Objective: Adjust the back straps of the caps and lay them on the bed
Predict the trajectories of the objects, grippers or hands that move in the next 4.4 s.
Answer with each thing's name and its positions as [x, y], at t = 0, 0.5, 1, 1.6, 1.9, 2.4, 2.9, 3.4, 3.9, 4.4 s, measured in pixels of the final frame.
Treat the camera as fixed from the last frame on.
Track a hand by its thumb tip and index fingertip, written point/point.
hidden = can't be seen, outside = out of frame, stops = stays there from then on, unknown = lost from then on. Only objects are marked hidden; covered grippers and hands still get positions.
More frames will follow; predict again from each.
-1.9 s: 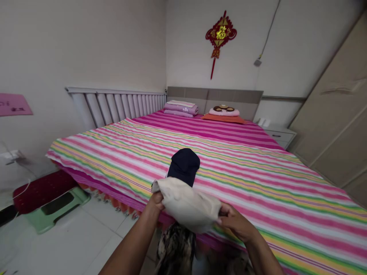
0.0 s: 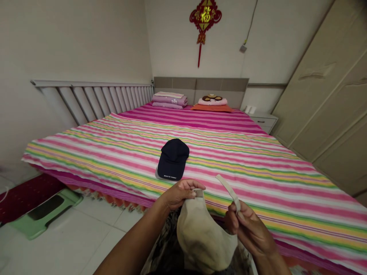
beige baseball cap: [204, 239] [204, 240] [202, 236] [201, 240] [202, 242] [196, 237] [194, 238] [196, 239] [197, 242] [196, 242]
left hand: [197, 196]/[203, 188] [193, 202]/[200, 191] [200, 199]/[199, 191] [192, 183]/[197, 184] [193, 184]/[198, 184] [197, 188]/[200, 186] [198, 191]/[202, 186] [200, 197]/[204, 191] [203, 204]/[208, 195] [204, 205]/[207, 197]
right hand: [237, 211]/[231, 209] [237, 209]/[231, 204] [235, 205]/[231, 207] [232, 202]/[226, 204] [229, 197]/[222, 204] [214, 195]/[218, 207] [212, 195]/[216, 206] [209, 196]/[212, 207] [206, 198]/[210, 207] [208, 201]/[213, 207]

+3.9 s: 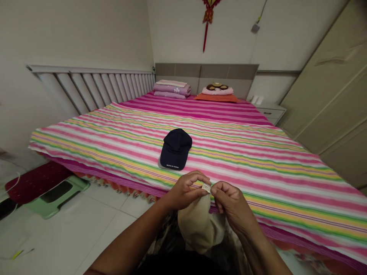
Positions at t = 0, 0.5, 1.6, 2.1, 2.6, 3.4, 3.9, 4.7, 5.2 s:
beige baseball cap: [199, 226] [197, 226] [198, 226] [199, 227] [201, 228] [205, 227] [204, 232] [209, 234] [210, 235]
left hand: [207, 192]/[212, 184] [208, 193]/[211, 186] [203, 191]/[205, 185] [205, 196]/[208, 188] [206, 197]/[208, 189] [202, 183]/[198, 181] [211, 196]/[204, 199] [204, 189]/[200, 195] [206, 195]/[202, 197]
right hand: [210, 187]/[214, 196] [212, 189]/[217, 195] [209, 190]/[212, 200] [209, 189]/[211, 198] [208, 194]/[212, 194] [210, 196]/[210, 196] [209, 202]/[207, 195] [224, 196]/[227, 211] [216, 201]/[216, 208]

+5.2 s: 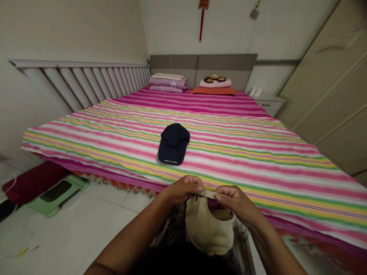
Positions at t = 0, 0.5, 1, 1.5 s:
right hand: [214, 194]/[214, 201] [216, 188]/[220, 204] [220, 189]/[216, 191] [217, 193]/[215, 194]

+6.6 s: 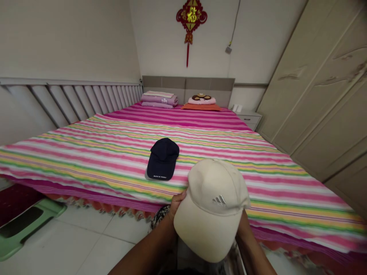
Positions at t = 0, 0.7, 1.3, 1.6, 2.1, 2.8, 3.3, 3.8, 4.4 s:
beige baseball cap: [213, 205] [220, 211] [233, 194] [259, 164] [251, 165] [251, 167] [251, 170] stops
left hand: [187, 194]/[194, 189] [194, 181]/[210, 183] [204, 171]/[224, 174] [208, 187]/[219, 193] [197, 215]/[204, 220] [199, 218]/[203, 222] [188, 204]/[194, 206] [166, 185]/[167, 186] [151, 172]/[147, 177]
right hand: [223, 199]/[221, 193] [248, 192]/[241, 188] [263, 222]/[255, 207] [276, 185]/[276, 180] [263, 181]/[265, 179] [267, 184]/[265, 184] [270, 195]/[274, 197] [202, 235]/[201, 241] [198, 234]/[200, 240]

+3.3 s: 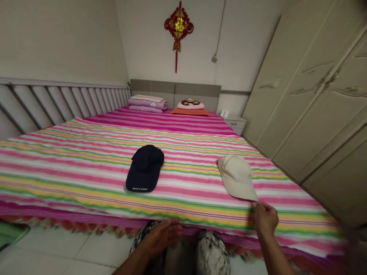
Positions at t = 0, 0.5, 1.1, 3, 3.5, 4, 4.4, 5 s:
navy baseball cap: [145, 167] [145, 167] [145, 170] [181, 227] [173, 230] [186, 236] [183, 232] [180, 251]
left hand: [172, 219]/[178, 220] [147, 199]/[148, 200] [130, 185]/[126, 190] [154, 214]/[161, 213] unknown
right hand: [254, 203]/[258, 205] [185, 255]/[184, 262] [181, 254]/[183, 261] [207, 207]/[199, 206] [200, 205]/[192, 203] [209, 216]/[202, 211] [212, 224]/[210, 213] [214, 243]/[209, 234]

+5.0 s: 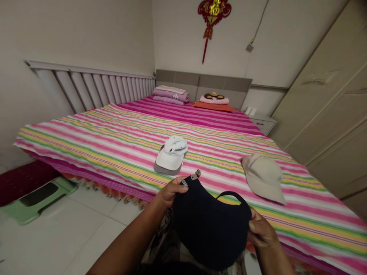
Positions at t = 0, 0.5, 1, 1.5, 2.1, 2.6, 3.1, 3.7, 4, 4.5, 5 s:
navy baseball cap: [210, 225] [208, 231] [207, 238] [205, 237] [203, 238] [203, 240] [201, 243] [200, 244] [201, 244] [199, 246] [197, 247]
left hand: [187, 189]/[196, 181] [198, 193]/[202, 187] [206, 195]/[207, 194] [207, 200]/[206, 193] [200, 194]/[200, 186] [198, 193]/[199, 187] [200, 197]/[201, 190] [203, 201]/[202, 192] [205, 206]/[202, 195] [208, 215]/[206, 199] [209, 214]/[207, 200]
right hand: [247, 225]/[240, 218] [243, 214]/[237, 216] [227, 203]/[223, 202] [208, 197]/[210, 195] [217, 192]/[217, 202] [214, 196]/[218, 206] [211, 197]/[215, 207] [205, 200]/[209, 209] [205, 202]/[210, 213] [207, 203]/[210, 208] [208, 204]/[210, 210]

